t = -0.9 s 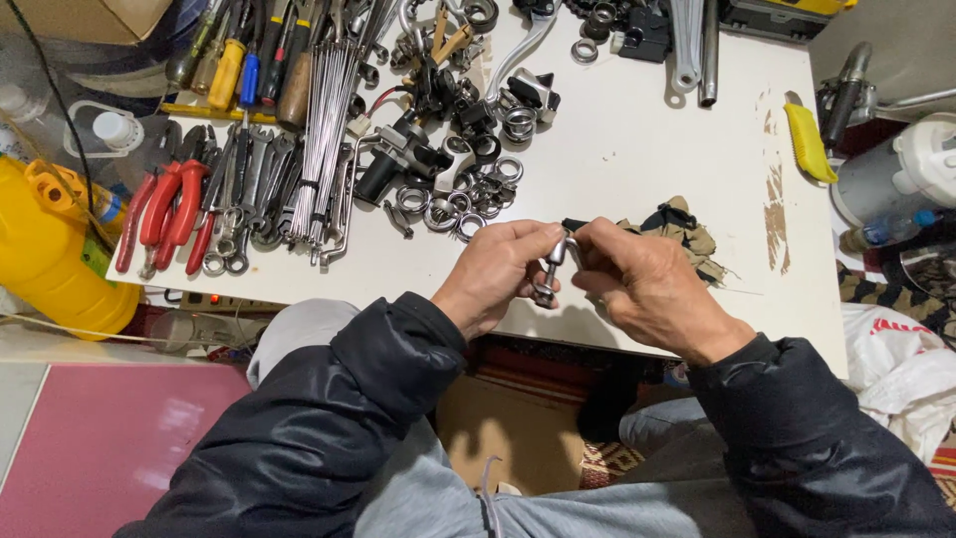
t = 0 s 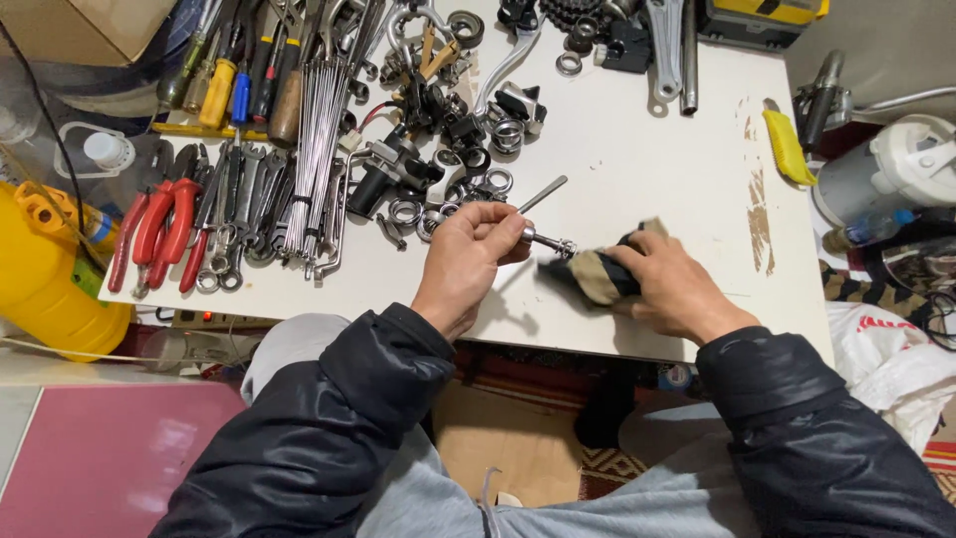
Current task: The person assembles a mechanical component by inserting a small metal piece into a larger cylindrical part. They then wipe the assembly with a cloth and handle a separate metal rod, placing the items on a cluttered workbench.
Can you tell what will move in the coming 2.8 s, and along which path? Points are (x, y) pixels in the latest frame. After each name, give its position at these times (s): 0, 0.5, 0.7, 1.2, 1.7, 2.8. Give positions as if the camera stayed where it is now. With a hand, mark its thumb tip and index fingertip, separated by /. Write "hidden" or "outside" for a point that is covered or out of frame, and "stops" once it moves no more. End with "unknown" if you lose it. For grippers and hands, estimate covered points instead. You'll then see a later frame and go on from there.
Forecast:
metal quick-release bolt with lever: (538, 236) (538, 238) (530, 234) (549, 241) (545, 226) (516, 226)
black and tan camouflage cloth: (600, 272) (585, 241) (591, 242) (559, 291) (607, 249) (657, 211)
left hand: (521, 216)/(515, 213) (528, 224)/(521, 215) (546, 240)/(530, 220) (536, 279)/(545, 286) (562, 242)/(562, 230) (515, 219)/(524, 226)
right hand: (628, 308)/(608, 252) (580, 266)/(581, 264) (577, 265)/(584, 271) (600, 314)/(585, 278) (601, 221)/(585, 246) (629, 218)/(631, 244)

